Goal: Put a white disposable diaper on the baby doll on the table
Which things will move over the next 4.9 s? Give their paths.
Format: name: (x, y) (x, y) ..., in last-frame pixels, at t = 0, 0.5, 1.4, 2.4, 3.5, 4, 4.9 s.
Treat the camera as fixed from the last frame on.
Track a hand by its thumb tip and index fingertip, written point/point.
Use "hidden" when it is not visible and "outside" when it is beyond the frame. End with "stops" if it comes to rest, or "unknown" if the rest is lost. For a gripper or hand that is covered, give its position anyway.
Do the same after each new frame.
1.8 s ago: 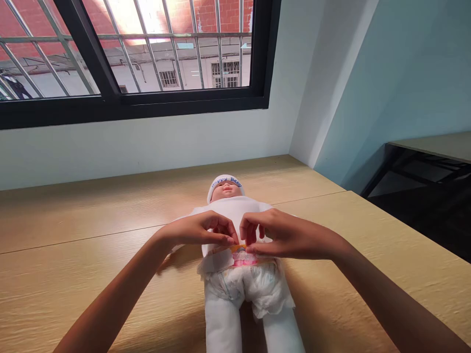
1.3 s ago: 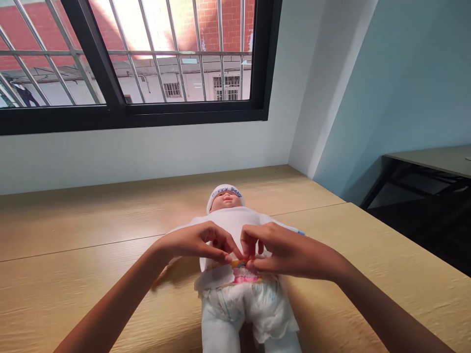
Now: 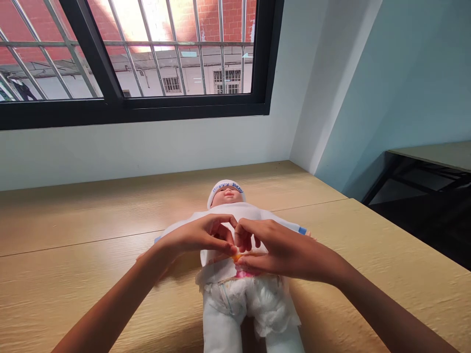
left hand: (239, 252)/(239, 240) (238, 251)/(239, 239) (238, 254)/(238, 255) (248, 271)/(243, 267) (246, 296)/(245, 266) (250, 284)/(252, 269) (238, 276)/(231, 303)
right hand: (244, 263)/(243, 254) (241, 262)/(240, 253) (255, 266)/(259, 260) (251, 270)/(257, 261) (253, 264)/(249, 253) (258, 280)/(252, 258) (268, 271)/(262, 264)

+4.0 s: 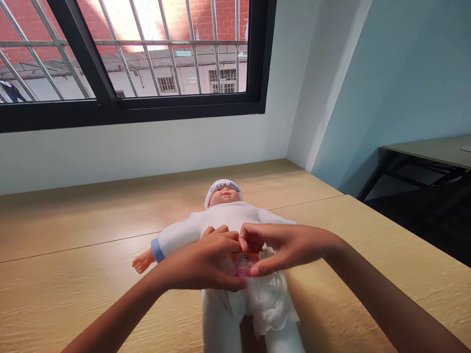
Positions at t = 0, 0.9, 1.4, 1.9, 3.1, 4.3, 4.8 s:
left hand: (247, 283)/(250, 268) (235, 275)/(229, 303) (232, 271)/(243, 278) (236, 263)/(242, 273) unknown
right hand: (255, 279)/(249, 257) (265, 269)/(259, 262) (262, 266)/(261, 266) (265, 261)/(262, 267) (252, 264)/(260, 265) (249, 268)/(256, 260) (249, 280)/(255, 261)

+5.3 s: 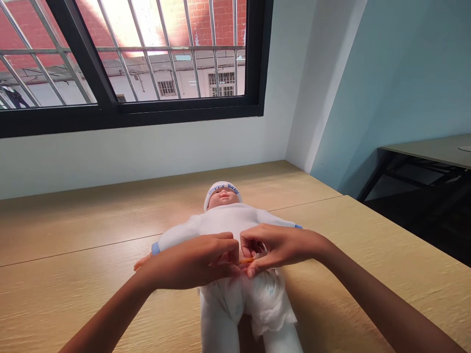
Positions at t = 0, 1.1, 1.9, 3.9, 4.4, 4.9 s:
left hand: (239, 267)/(239, 273) (256, 300)/(224, 305) (254, 304)/(225, 314) (260, 314)/(205, 315) (237, 296)/(201, 328) (257, 289)/(223, 324)
right hand: (250, 282)/(255, 261) (261, 317)/(261, 309) (261, 326)/(265, 320) unknown

